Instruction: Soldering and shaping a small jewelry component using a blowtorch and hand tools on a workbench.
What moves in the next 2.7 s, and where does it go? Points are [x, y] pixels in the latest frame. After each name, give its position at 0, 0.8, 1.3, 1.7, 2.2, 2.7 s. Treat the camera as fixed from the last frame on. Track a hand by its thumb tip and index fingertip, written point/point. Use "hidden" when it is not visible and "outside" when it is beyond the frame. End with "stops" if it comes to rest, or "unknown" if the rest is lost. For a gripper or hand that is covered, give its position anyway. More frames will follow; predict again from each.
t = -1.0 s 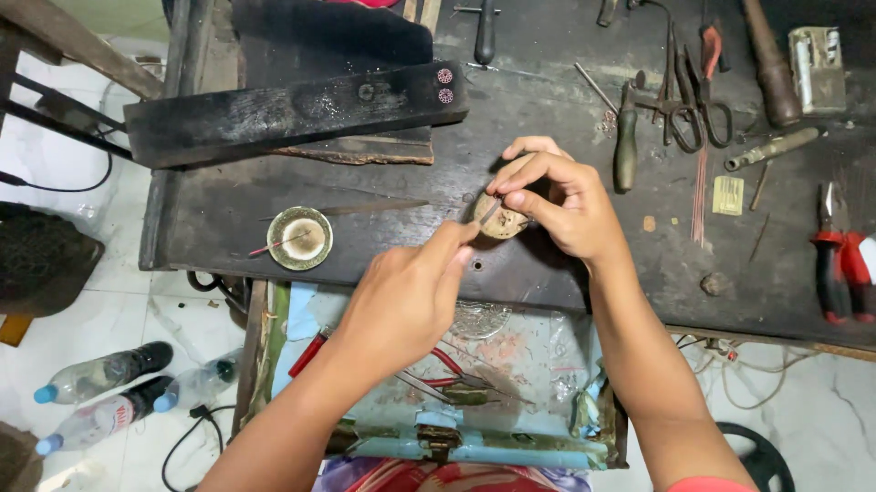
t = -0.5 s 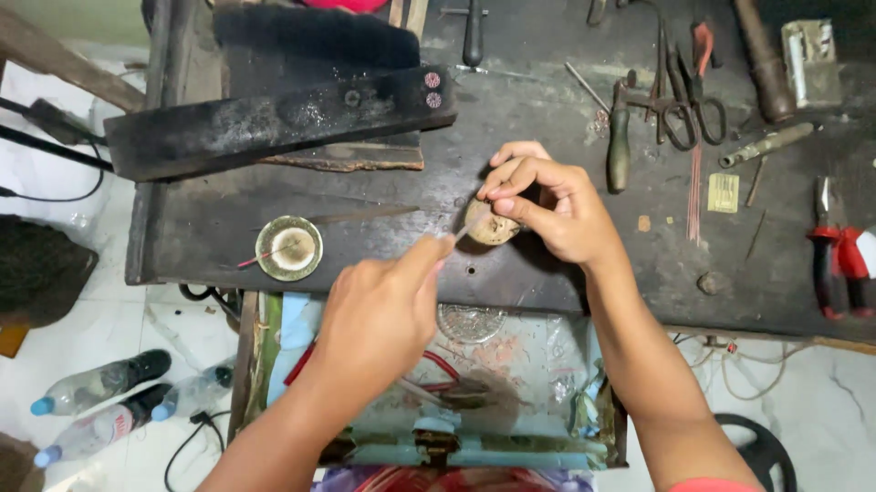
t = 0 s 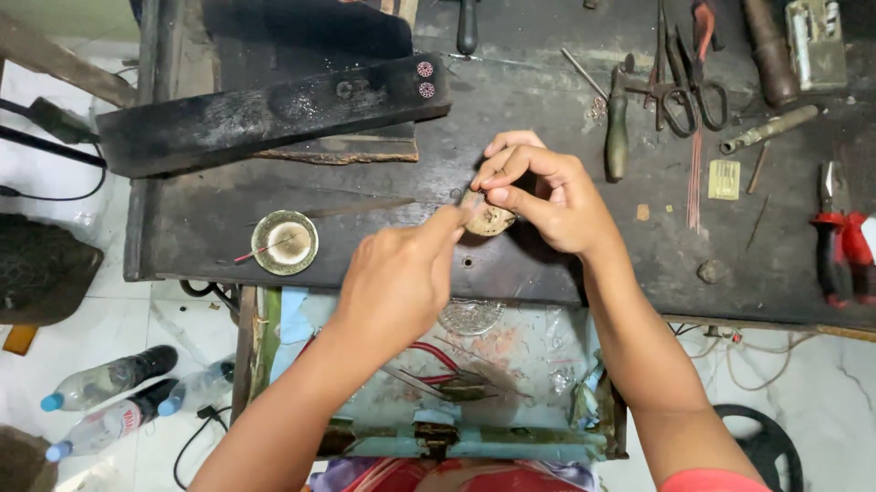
thin metal needle file: [467, 209] [437, 238] [448, 227] [457, 222] [451, 224] [464, 202]
left hand: [441, 242]/[461, 233] [398, 295]/[409, 263] [413, 277]/[427, 246] [418, 282]/[432, 247] [416, 265]/[438, 247] [429, 241]/[460, 229]

